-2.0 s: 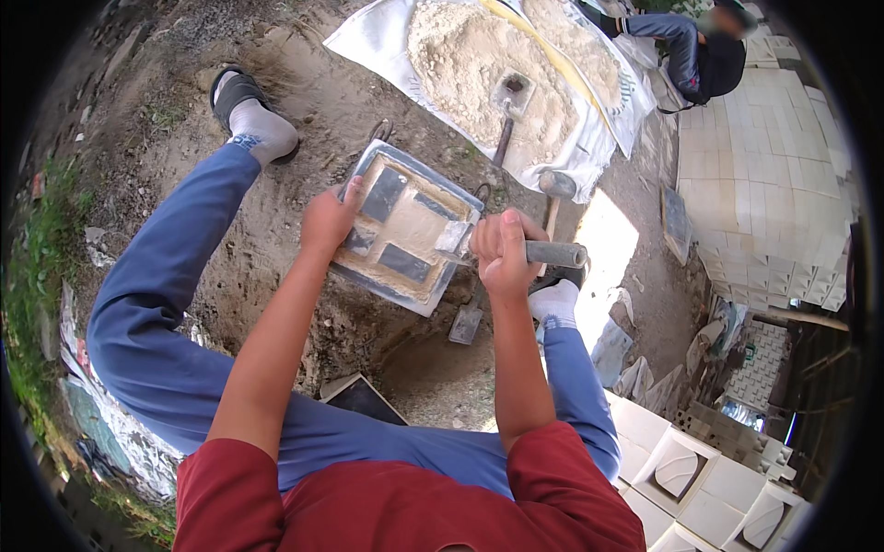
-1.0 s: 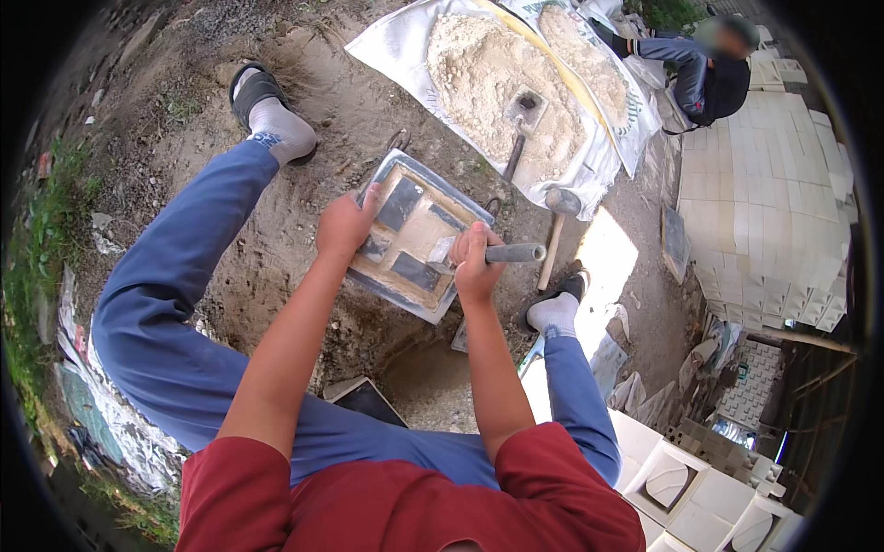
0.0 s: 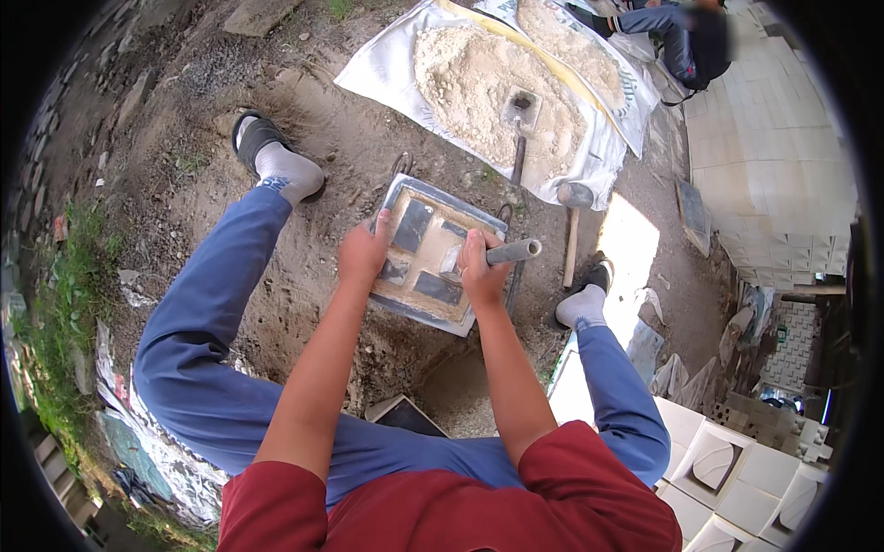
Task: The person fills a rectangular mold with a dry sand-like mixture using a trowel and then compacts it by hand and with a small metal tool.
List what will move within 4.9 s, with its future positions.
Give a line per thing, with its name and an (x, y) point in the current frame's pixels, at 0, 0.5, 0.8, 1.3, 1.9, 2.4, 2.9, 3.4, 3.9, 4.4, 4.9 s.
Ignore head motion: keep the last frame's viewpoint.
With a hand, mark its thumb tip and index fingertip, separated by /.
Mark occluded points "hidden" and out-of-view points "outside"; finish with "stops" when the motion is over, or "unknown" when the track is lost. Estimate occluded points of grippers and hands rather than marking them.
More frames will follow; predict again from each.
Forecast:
small metal tamper with round pipe handle: (489, 255) (485, 252) (487, 248) (474, 248) (466, 238) (468, 232) (464, 229) (474, 233) (493, 235) (503, 241) (513, 250)
left hand: (386, 212)/(375, 225) (388, 213)/(375, 230) (389, 214)/(377, 232) (389, 214)/(376, 233) (387, 214)/(374, 234) (393, 216)/(380, 236) (390, 213)/(379, 231) (405, 220)/(383, 234) stops
right hand: (473, 229)/(473, 257) (472, 224)/(471, 255) (473, 218)/(474, 249) (458, 220)/(458, 246) (447, 211)/(446, 240) (455, 204)/(456, 234) (447, 202)/(450, 231) (457, 207)/(459, 235) (471, 205)/(474, 238) (487, 210)/(488, 243) (494, 220)/(493, 251)

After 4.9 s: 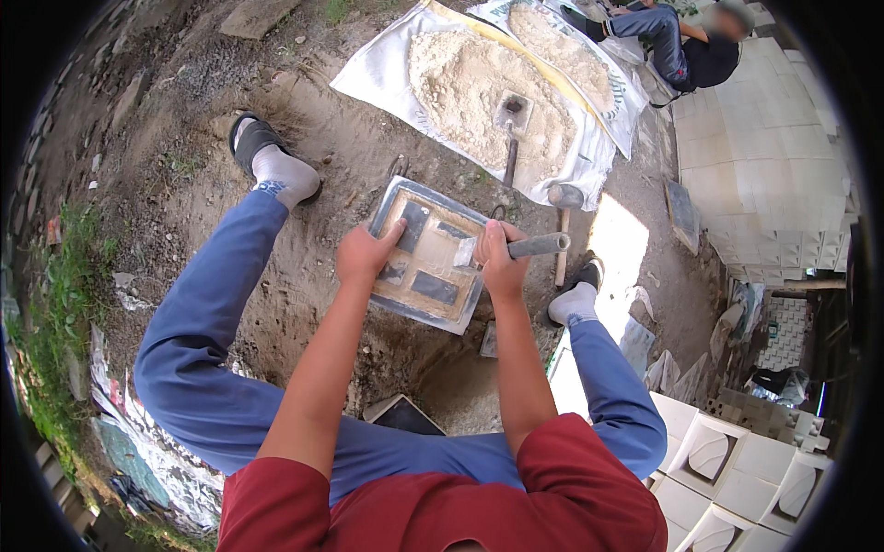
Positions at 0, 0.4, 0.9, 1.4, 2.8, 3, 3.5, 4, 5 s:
small metal tamper with round pipe handle: (508, 250) (507, 249) (502, 259) (504, 258) (552, 298) (505, 301) (480, 307) stops
metal tamper with flat rectangular head and dark bar handle: (492, 334) (492, 334) (492, 334) (492, 334) (492, 334) (492, 334) (497, 295) (495, 293) (577, 251)
left hand: (404, 227)/(377, 237) (408, 225)/(382, 234) (407, 227)/(378, 237) (401, 226)/(376, 235) (443, 297)/(447, 263) (447, 280)/(438, 250) (425, 288)/(429, 254) (443, 286)/(443, 248) (426, 274)/(416, 232)
right hand: (489, 221)/(489, 251) (488, 223)/(492, 252) (482, 234)/(487, 261) (478, 232)/(480, 259) (546, 255)/(526, 268) (494, 262)/(472, 279) (480, 266)/(481, 270) (488, 281)/(501, 284) (595, 239)/(559, 240)

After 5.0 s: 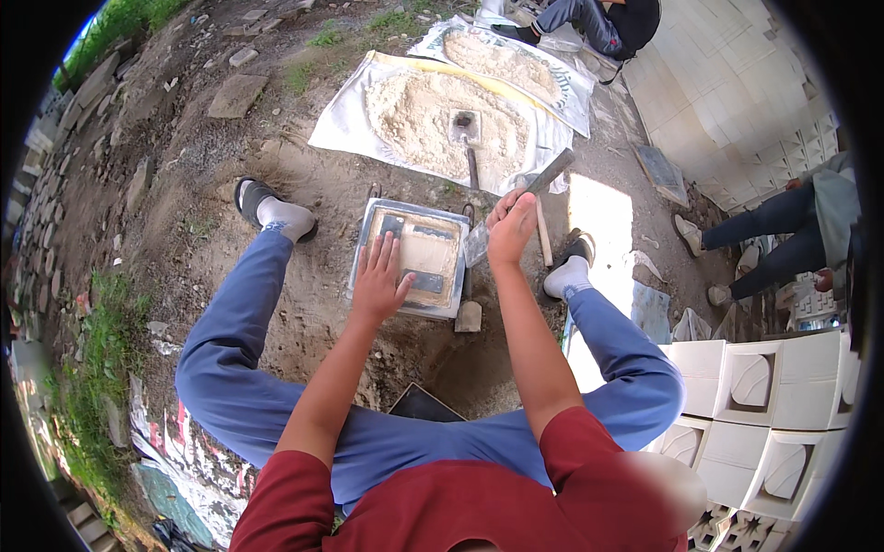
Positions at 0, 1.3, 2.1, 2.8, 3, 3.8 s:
metal tamper with flat rectangular head and dark bar handle: (517, 203) (491, 208) (485, 219) (484, 244) (484, 261) (471, 262)
left hand: (412, 274)/(395, 239) (393, 268)/(378, 233) stops
right hand: (534, 192)/(507, 205) (484, 192)/(481, 214) (478, 204)/(469, 225) (469, 227)/(466, 245) (471, 234)/(467, 250) (459, 241)/(450, 256)

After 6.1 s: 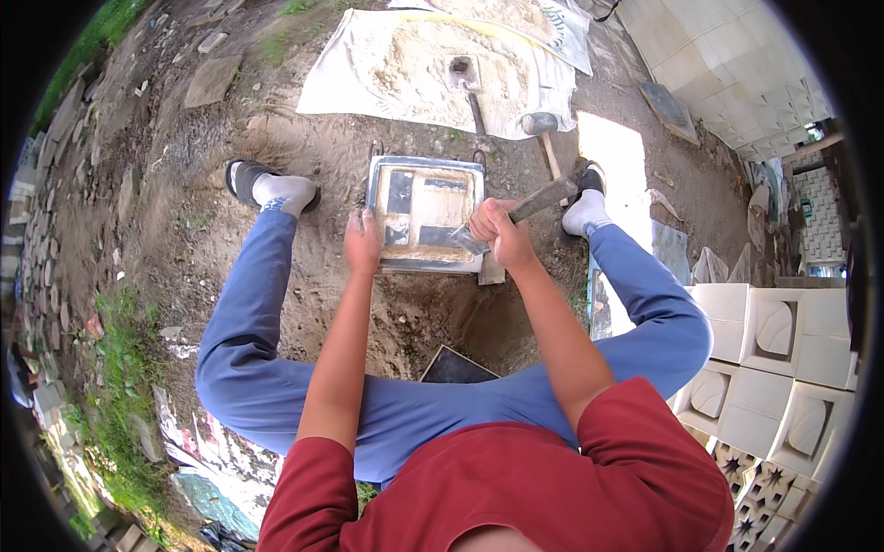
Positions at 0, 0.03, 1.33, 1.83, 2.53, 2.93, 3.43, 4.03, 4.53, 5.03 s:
metal tamper with flat rectangular head and dark bar handle: (511, 214) (520, 218) (488, 229) (459, 224) (406, 215) (418, 177) (413, 176) (425, 152) (413, 136) (423, 109)
left hand: (377, 208)/(366, 207) (380, 207)/(371, 207) (379, 211)/(383, 210) (348, 216)/(374, 206) (320, 238)/(359, 206) (329, 223)/(366, 204) (341, 220)/(377, 205) (355, 222)/(372, 220) (355, 222)/(370, 228) (368, 219)/(377, 233)
right hand: (496, 199)/(509, 231) (495, 203)/(509, 234) (504, 232)/(484, 244) (470, 225)/(458, 240) (399, 220)/(409, 235) (415, 143)/(413, 183) (398, 144)/(404, 178) (405, 130)/(414, 159) (393, 118)/(394, 150) (406, 85)/(418, 118)

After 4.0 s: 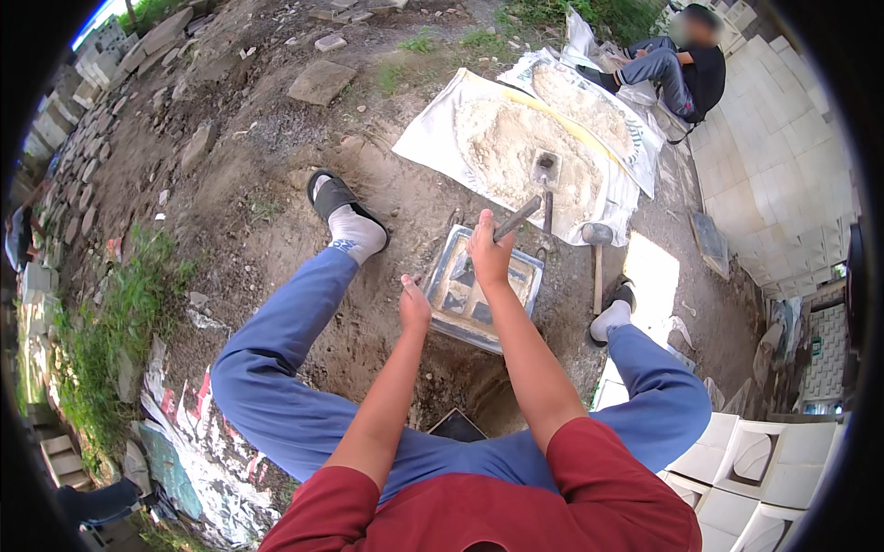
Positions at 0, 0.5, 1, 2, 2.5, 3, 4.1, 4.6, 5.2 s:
metal tamper with flat rectangular head and dark bar handle: (496, 236) (488, 217) (507, 197) (523, 218) (541, 238) (564, 254) (536, 232) (527, 230) (538, 245)
left hand: (406, 274)/(419, 276) (407, 275)/(416, 283) (420, 276)/(422, 290) (434, 281)/(419, 296) stops
right hand: (485, 210)/(484, 239) (477, 195)/(467, 224) (501, 171)/(500, 205) (495, 215)/(506, 236) (512, 236)/(528, 255) (535, 243)/(548, 263) (504, 233)/(526, 252) (495, 232)/(504, 252) (511, 234)/(528, 259)

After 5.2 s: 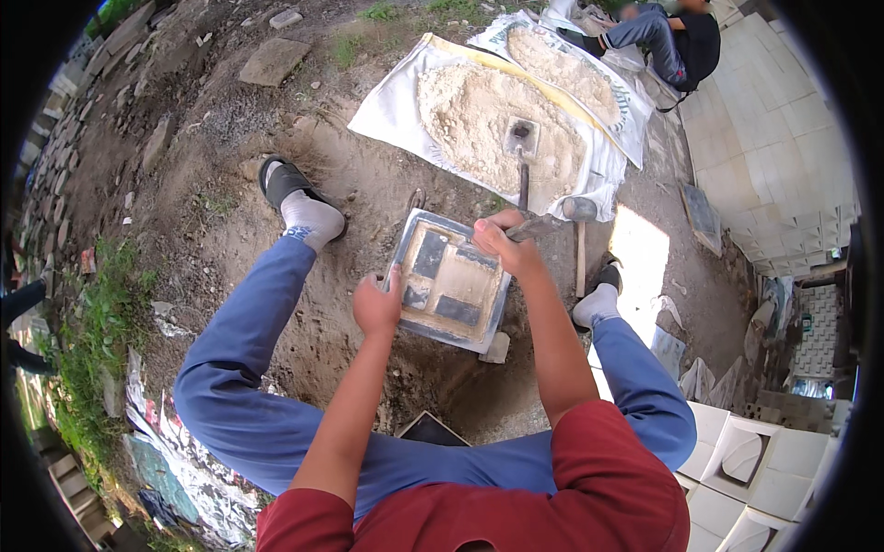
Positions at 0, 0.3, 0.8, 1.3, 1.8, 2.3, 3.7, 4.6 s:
metal tamper with flat rectangular head and dark bar handle: (507, 235) (509, 243) (504, 251) (512, 256) (506, 254) (582, 256) (539, 302) (539, 302)
square-bladed trowel with dark handle: (522, 160) (522, 160) (522, 160) (522, 160) (522, 160) (522, 160) (522, 160) (544, 156)
left hand: (396, 269)/(380, 285) (397, 270)/(382, 286) (395, 267)/(382, 284) (394, 271)/(374, 272) (401, 271)/(377, 252) (471, 317)/(472, 277) (486, 284)/(494, 264) (489, 228)/(471, 225)
right hand: (474, 223)/(496, 250) (476, 233)/(495, 259) (477, 247)/(485, 268) (484, 247)/(500, 272) (471, 246)/(490, 270) (580, 220)/(573, 251) (522, 238)/(525, 239) (537, 176)/(548, 165)

